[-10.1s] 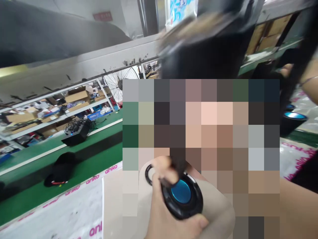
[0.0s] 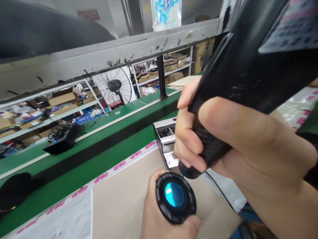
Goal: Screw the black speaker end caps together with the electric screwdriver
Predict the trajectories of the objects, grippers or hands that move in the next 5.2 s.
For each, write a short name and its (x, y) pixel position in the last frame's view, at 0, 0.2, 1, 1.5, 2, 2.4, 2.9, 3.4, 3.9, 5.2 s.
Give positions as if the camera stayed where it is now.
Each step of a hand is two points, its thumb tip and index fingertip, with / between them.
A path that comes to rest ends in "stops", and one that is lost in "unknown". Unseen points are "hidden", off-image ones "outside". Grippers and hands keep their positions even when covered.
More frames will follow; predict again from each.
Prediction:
black electric screwdriver: hidden hidden (229, 105) (206, 129) (194, 136) hidden hidden hidden (202, 129) (156, 128)
black cylindrical speaker with blue cone: (176, 197) (175, 198) (174, 197) (174, 197) (175, 197) (175, 197) (175, 197) (175, 197) (175, 197) (174, 208)
black end cap ring: (176, 197) (175, 197) (174, 197) (174, 196) (175, 195) (175, 196) (175, 196) (175, 196) (175, 195) (174, 208)
left hand: (196, 216)/(169, 174) (194, 215)/(170, 175) (188, 214)/(163, 173) (194, 218)/(163, 173) (211, 236)/(164, 172) outside/(166, 173) unknown

